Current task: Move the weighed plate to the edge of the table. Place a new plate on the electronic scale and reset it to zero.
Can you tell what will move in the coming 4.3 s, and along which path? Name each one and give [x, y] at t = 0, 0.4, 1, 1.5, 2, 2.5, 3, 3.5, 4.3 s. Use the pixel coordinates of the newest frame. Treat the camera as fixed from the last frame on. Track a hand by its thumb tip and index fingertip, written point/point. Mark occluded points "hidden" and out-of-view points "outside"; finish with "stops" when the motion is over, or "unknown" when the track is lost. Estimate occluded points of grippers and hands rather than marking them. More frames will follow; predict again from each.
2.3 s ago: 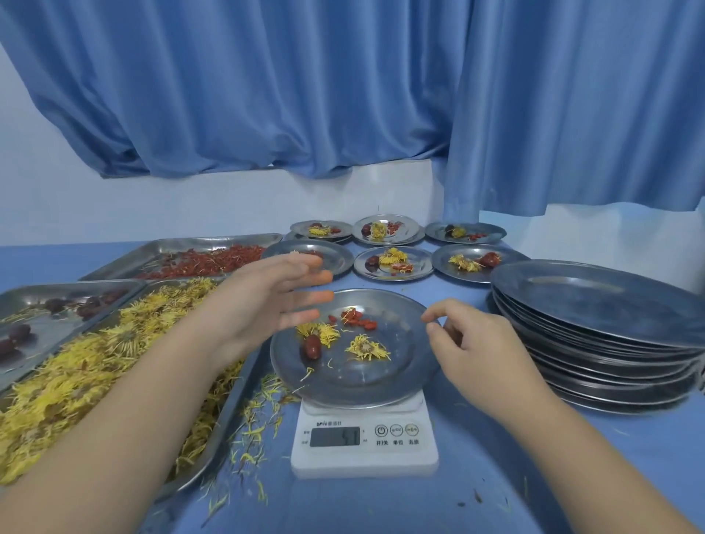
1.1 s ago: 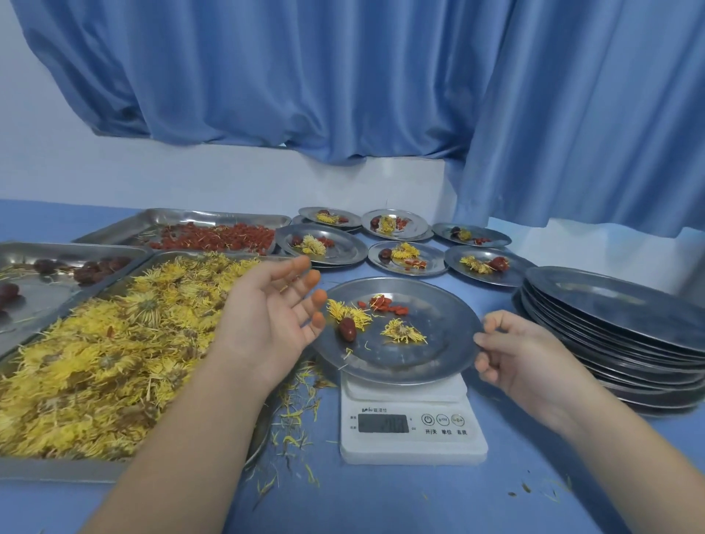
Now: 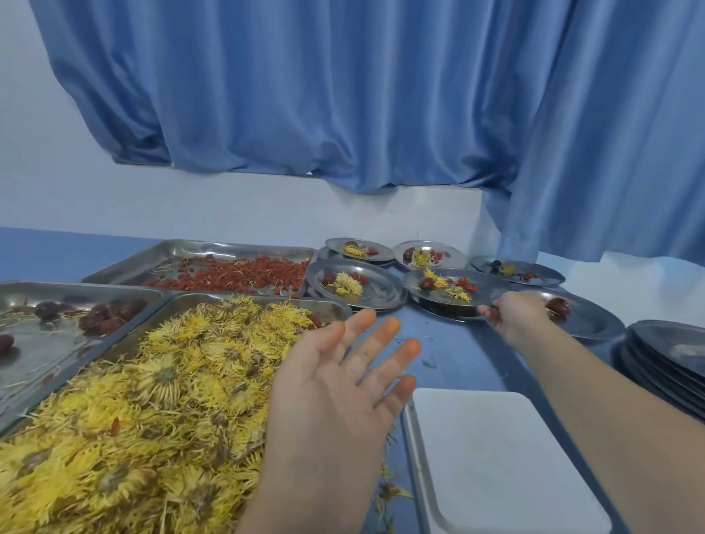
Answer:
round steel plate: [677, 348] [677, 348] [677, 348] [677, 348] [681, 347] [683, 310] [492, 384] [472, 408] [500, 435]
left hand: [345, 319]/[381, 309] [348, 322]/[381, 307] [435, 356]/[458, 346] [496, 397]/[526, 399] [473, 384]/[498, 382] [441, 362]/[460, 357] [354, 335]/[378, 329] [357, 335]/[376, 328] [363, 341]/[387, 337]
right hand: [505, 307]/[503, 302] [484, 313]/[486, 302] [568, 297]/[568, 296] outside outside outside [634, 515]/outside [594, 529]/outside outside

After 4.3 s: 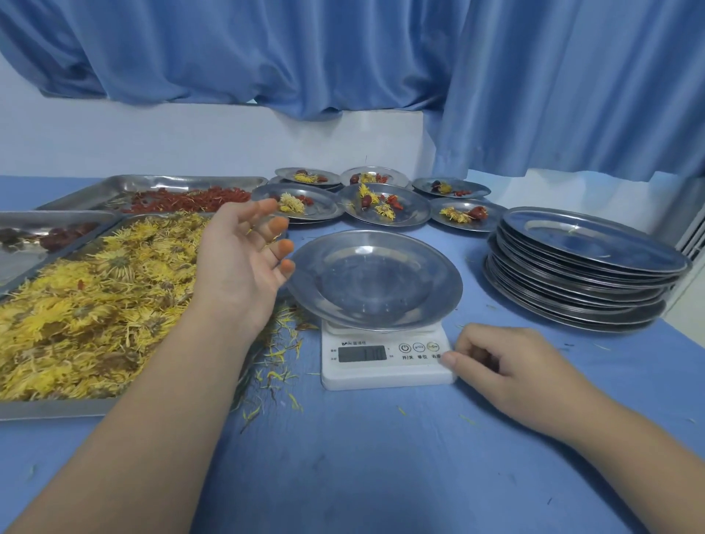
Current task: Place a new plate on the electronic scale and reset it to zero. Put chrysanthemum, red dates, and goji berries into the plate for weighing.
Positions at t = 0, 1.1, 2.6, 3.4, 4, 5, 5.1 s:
dried yellow chrysanthemum: hidden hidden hidden [195, 251] [209, 242] [371, 281] [367, 281]
left hand: [261, 208]/[280, 205] [312, 215]/[323, 213] [191, 218]/[200, 200] [211, 224]/[214, 227] [210, 251]/[216, 240] [372, 269]/[373, 257] [358, 259]/[363, 250]
right hand: [444, 360]/[468, 371] [438, 367]/[435, 351] [377, 269]/[410, 303] [386, 268]/[421, 297] [391, 267]/[431, 294] [409, 251]/[446, 284] [399, 258]/[440, 289]

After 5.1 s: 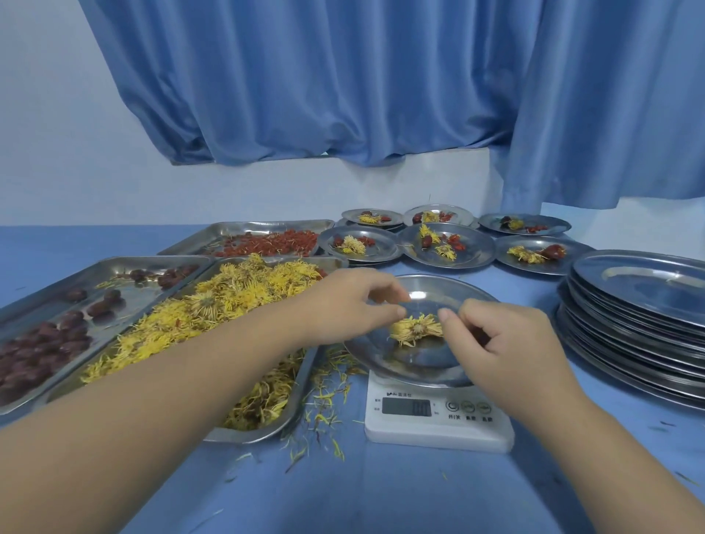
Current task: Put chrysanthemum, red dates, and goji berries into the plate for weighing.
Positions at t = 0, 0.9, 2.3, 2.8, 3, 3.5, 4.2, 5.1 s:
dried red date: hidden hidden [332, 298] [376, 316] [387, 327] stops
left hand: [405, 310]/[412, 300] [130, 281]/[141, 285] [335, 293]/[348, 284] [384, 312]/[395, 303] [376, 288]/[385, 285] [281, 205]/[286, 211] [289, 256]/[282, 260] [281, 245]/[289, 249]
right hand: [443, 314]/[486, 349] [254, 349]/[258, 343] [447, 250]/[429, 250] [485, 257]/[472, 249] [447, 250]/[435, 245] [390, 227]/[389, 238] [397, 243]/[396, 255] [404, 234]/[403, 247]

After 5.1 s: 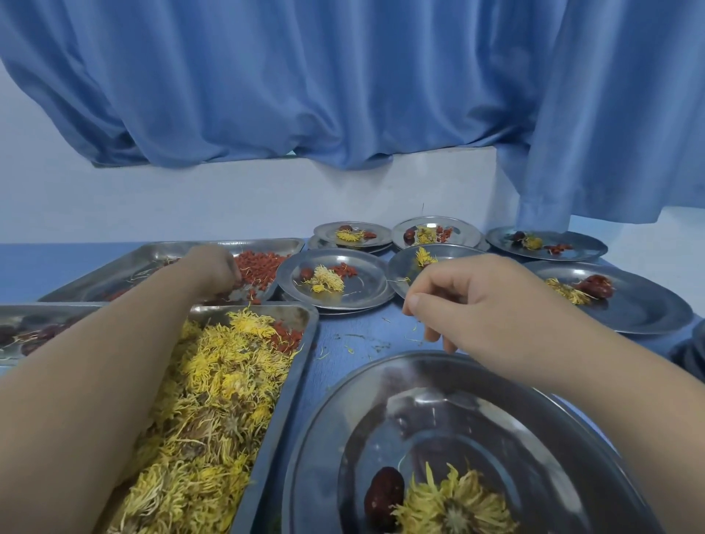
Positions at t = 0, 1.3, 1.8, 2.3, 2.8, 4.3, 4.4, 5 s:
round steel plate: [468, 473] [468, 473] [468, 473] [468, 473] [468, 473] [470, 402] [471, 359] [561, 255]
dried yellow chrysanthemum: [454, 508] [454, 508] [454, 508] [454, 508] [454, 508] [463, 408] [457, 364] [539, 257]
dried red date: [384, 497] [384, 497] [384, 497] [384, 497] [384, 497] [400, 387] [404, 347] [517, 245]
pinch of red goji berries: hidden [301, 288] [434, 392] [428, 458] [428, 458] [435, 372] [444, 339] [555, 245]
left hand: [222, 282]/[235, 288] [292, 289]/[302, 281] [422, 383]/[468, 394] [432, 360]/[443, 379] [305, 366]/[344, 366] [270, 254]/[310, 252] [262, 222]/[305, 218] [302, 217]/[345, 227]
right hand: [408, 295]/[408, 320] [431, 250]/[431, 279] [665, 510]/outside outside [678, 531]/outside [644, 496]/[681, 528] [610, 420]/[630, 446] [578, 298]/[571, 287]

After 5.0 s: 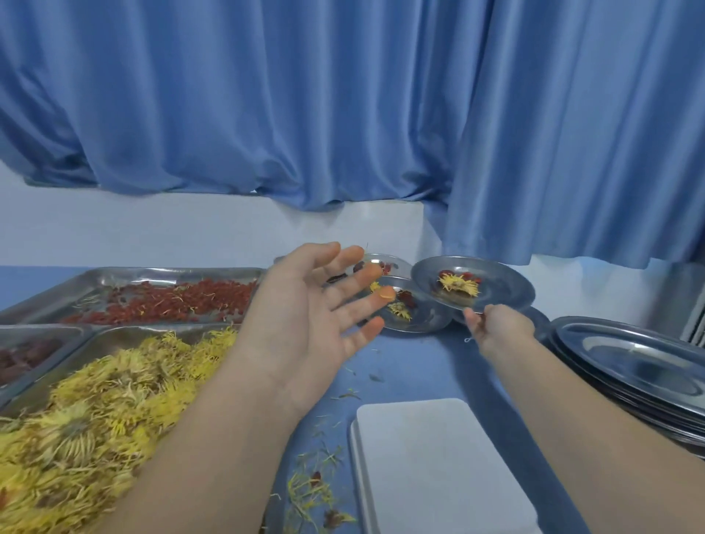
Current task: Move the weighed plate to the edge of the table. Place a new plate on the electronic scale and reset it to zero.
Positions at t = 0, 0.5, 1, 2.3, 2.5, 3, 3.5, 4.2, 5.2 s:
round steel plate: [473, 284] [496, 296] [490, 303] stops
small steel plate: [637, 359] [637, 359] [637, 359] [637, 359] [604, 352] [598, 330] [436, 423] [428, 429] [428, 429]
dried yellow chrysanthemum: [459, 285] [483, 297] [477, 303] [480, 308] stops
dried red date: [445, 276] [469, 290] hidden hidden hidden hidden hidden hidden hidden
pinch of red goji berries: [469, 276] [495, 293] [490, 301] stops
left hand: [341, 249]/[368, 256] [339, 263]/[362, 264] [340, 267]/[360, 264] [452, 330]/[462, 334] [440, 329]/[451, 330] [396, 310]/[412, 313] [337, 285]/[349, 285] [350, 293]/[360, 290] [360, 301]/[371, 299]
right hand: [485, 313]/[480, 306] [502, 302]/[499, 303] [497, 305]/[491, 318] [659, 395]/[663, 403] [668, 402]/[676, 406] [666, 370]/[687, 381] [503, 486]/[501, 502] outside outside

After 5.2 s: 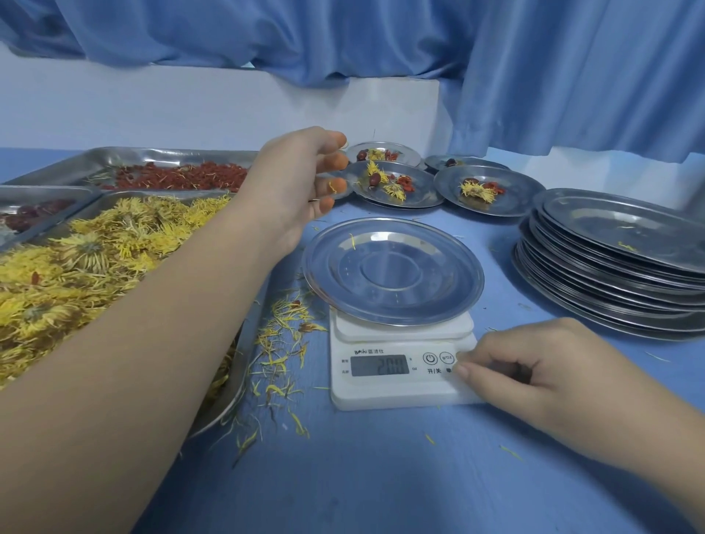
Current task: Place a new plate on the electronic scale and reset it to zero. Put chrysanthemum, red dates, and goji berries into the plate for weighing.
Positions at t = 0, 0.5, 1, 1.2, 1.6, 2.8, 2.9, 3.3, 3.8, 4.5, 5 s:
dried yellow chrysanthemum: hidden hidden hidden hidden hidden [157, 239] [155, 250] [145, 237] [133, 219] [361, 194] [402, 191]
small tuft of yellow petals: hidden hidden hidden hidden hidden hidden hidden hidden hidden [380, 240] [406, 255]
left hand: [334, 144]/[345, 142] [366, 179]/[383, 173] [310, 197]/[321, 195] [172, 147]/[184, 153] [185, 200]/[214, 184] [185, 194]/[134, 211] [181, 217]/[151, 234] [173, 243]/[168, 238] [148, 186]/[148, 204] [363, 161]/[365, 176] [406, 157]/[414, 161]
right hand: [466, 376]/[489, 389] [471, 324]/[511, 354] [484, 312]/[535, 357] [449, 261]/[501, 305] [432, 269]/[486, 303] [419, 268]/[485, 301] [418, 266]/[485, 302] [415, 274]/[483, 305] [417, 272]/[485, 305] [448, 239]/[496, 279] [402, 264]/[412, 282]

